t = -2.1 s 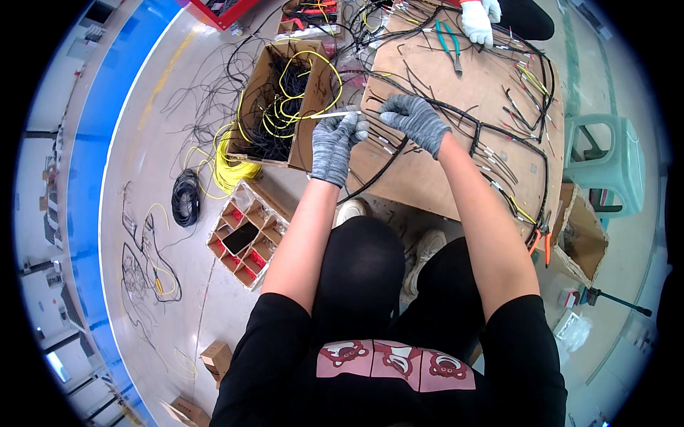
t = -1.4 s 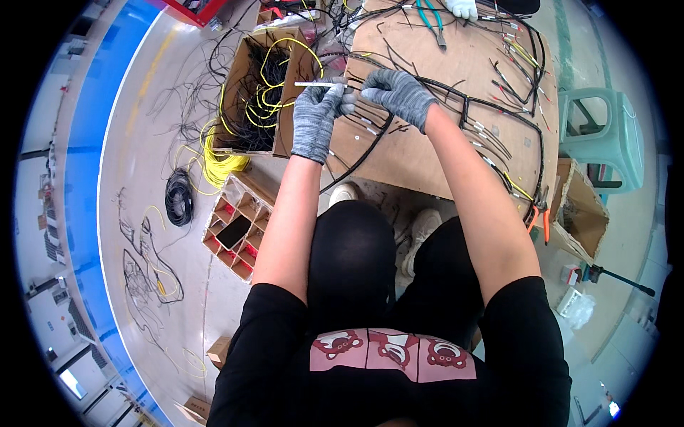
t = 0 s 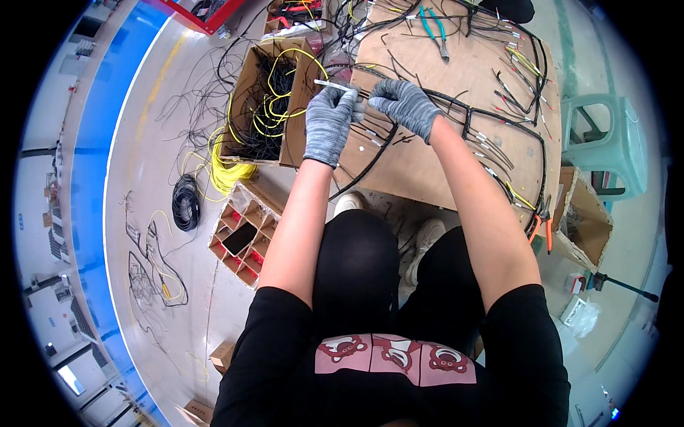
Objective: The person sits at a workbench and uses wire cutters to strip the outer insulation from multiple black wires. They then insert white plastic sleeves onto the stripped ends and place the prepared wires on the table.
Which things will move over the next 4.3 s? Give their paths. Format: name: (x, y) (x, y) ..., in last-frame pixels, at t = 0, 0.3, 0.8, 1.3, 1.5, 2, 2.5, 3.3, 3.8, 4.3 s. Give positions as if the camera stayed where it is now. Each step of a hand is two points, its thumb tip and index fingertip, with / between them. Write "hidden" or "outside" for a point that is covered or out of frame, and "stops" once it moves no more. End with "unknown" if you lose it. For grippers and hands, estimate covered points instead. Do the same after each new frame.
white plastic sleeve tubing: (336, 86) (339, 81) (342, 75) (354, 77) (350, 78) (349, 78) (318, 79) (339, 89) (335, 99) (300, 107)
black branched wire harness: (394, 128) (395, 127) (396, 127) (397, 125) (397, 127) (397, 125) (401, 119) (397, 127) (394, 132) (389, 142)
left hand: (353, 91)/(358, 91) (357, 90)/(356, 94) (359, 87)/(359, 93) (370, 89)/(369, 93) (360, 84)/(361, 85) (363, 83)/(364, 86) (339, 81)/(343, 85) (356, 91)/(360, 86) (354, 101)/(356, 100) (322, 105)/(328, 103)
right hand: (374, 105)/(373, 99) (373, 103)/(374, 98) (375, 98)/(376, 96) (378, 98)/(379, 97) (376, 98)/(377, 96) (370, 93)/(369, 91) (394, 85)/(390, 84) (380, 104)/(378, 98) (384, 111)/(383, 104) (385, 117)/(382, 108)

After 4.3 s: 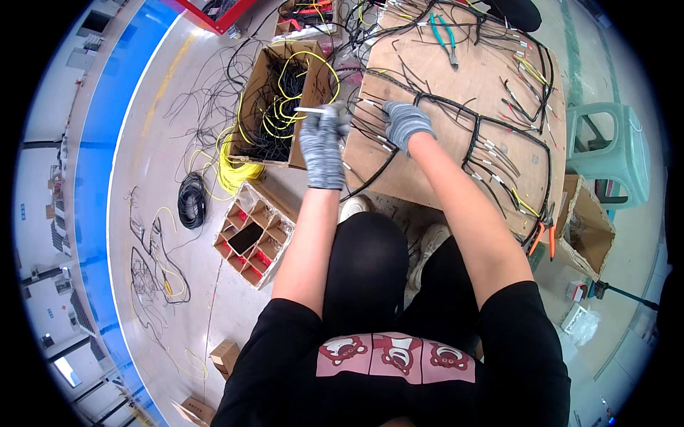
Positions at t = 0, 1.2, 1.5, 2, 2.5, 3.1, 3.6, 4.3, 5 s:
white plastic sleeve tubing: (311, 110) (332, 103) (337, 98) (349, 98) (352, 99) (360, 99) (374, 110) (339, 111) (349, 113)
left hand: (333, 109)/(338, 107) (353, 108)/(356, 105) (357, 107)/(358, 103) (359, 109)/(357, 105) (360, 106)/(361, 103) (368, 106)/(364, 105) (371, 115)/(363, 114) (349, 115)/(348, 108) (354, 121)/(356, 117)
right hand: (393, 123)/(390, 114) (373, 115)/(371, 112) (373, 114)/(373, 112) (374, 114)/(374, 111) (367, 113)/(369, 108) (372, 111)/(373, 107) (382, 120)/(382, 112) (370, 117)/(372, 110) (369, 123)/(372, 116)

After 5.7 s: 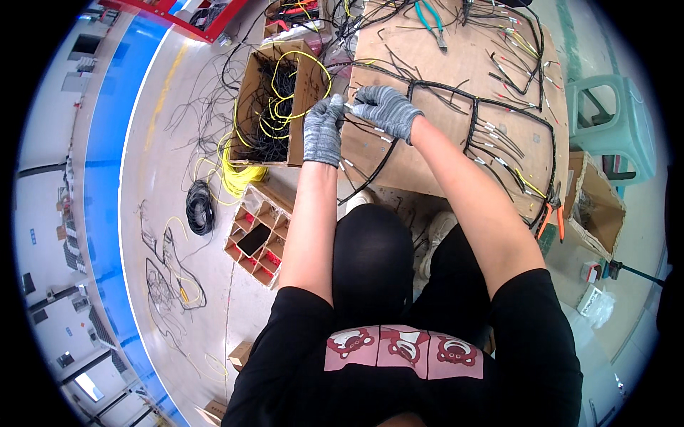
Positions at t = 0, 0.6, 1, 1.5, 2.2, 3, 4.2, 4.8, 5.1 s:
left hand: (328, 98)/(333, 100) (355, 103)/(352, 103) (356, 104)/(354, 102) (359, 106)/(358, 101) (340, 116)/(338, 109) (354, 118)/(350, 113) (348, 111)/(350, 109) (349, 111)/(350, 111) (358, 110)/(358, 112)
right hand: (356, 111)/(359, 105) (363, 109)/(363, 103) (367, 114)/(369, 107) (374, 116)/(373, 108) (372, 115)/(373, 109) (375, 119)/(376, 109) (367, 123)/(370, 114) (366, 120)/(370, 112) (374, 120)/(379, 115)

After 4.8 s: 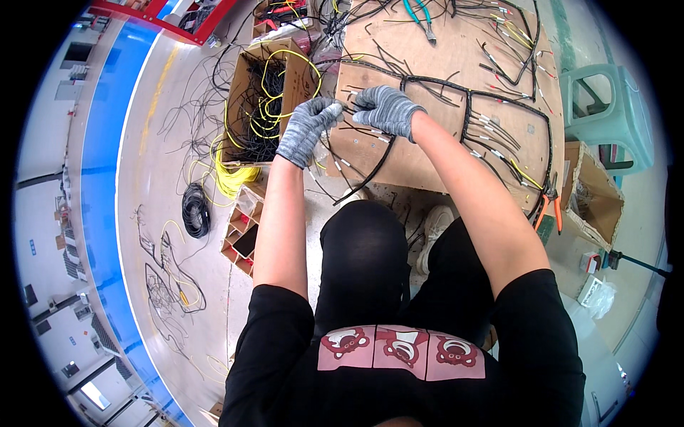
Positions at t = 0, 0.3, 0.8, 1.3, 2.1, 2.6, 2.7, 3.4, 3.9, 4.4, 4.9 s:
black branched wire harness: (392, 139) (395, 138) (393, 139) (395, 141) (394, 141) (396, 126) (398, 124) (397, 128) stops
left hand: (340, 108)/(341, 108) (348, 107)/(349, 108) (340, 109)/(343, 108) (346, 113)/(346, 107) (347, 111)/(345, 109) (344, 89)/(347, 89) (346, 89)/(347, 90) (345, 100)/(340, 89) (356, 102)/(353, 88) (358, 91)/(352, 87) (350, 92)/(353, 84)
right hand: (357, 117)/(361, 108) (365, 116)/(371, 111) (360, 117)/(360, 107) (362, 119)/(363, 108) (359, 118)/(359, 107) (376, 98)/(371, 96) (376, 91)/(373, 88) (377, 100)/(378, 95) stops

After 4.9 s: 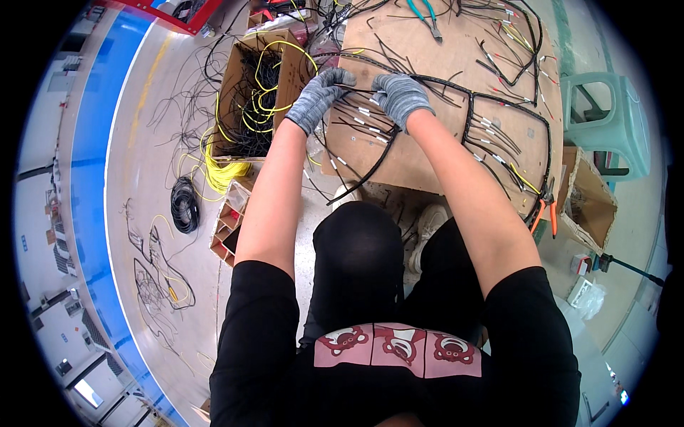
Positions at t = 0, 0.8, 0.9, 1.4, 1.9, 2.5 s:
black branched wire harness: (395, 129) (395, 127) (395, 126) (397, 126) (402, 103) (397, 98)
left hand: (348, 87)/(351, 79) (363, 84)/(358, 80) (361, 81)/(357, 79) (346, 70)/(345, 72) (284, 84)/(289, 84) (252, 254)/(232, 254)
right hand: (379, 95)/(380, 88) (375, 91)/(379, 86) (377, 91)/(380, 86) (377, 92)/(380, 86) (408, 69)/(406, 64) (495, 153)/(490, 141)

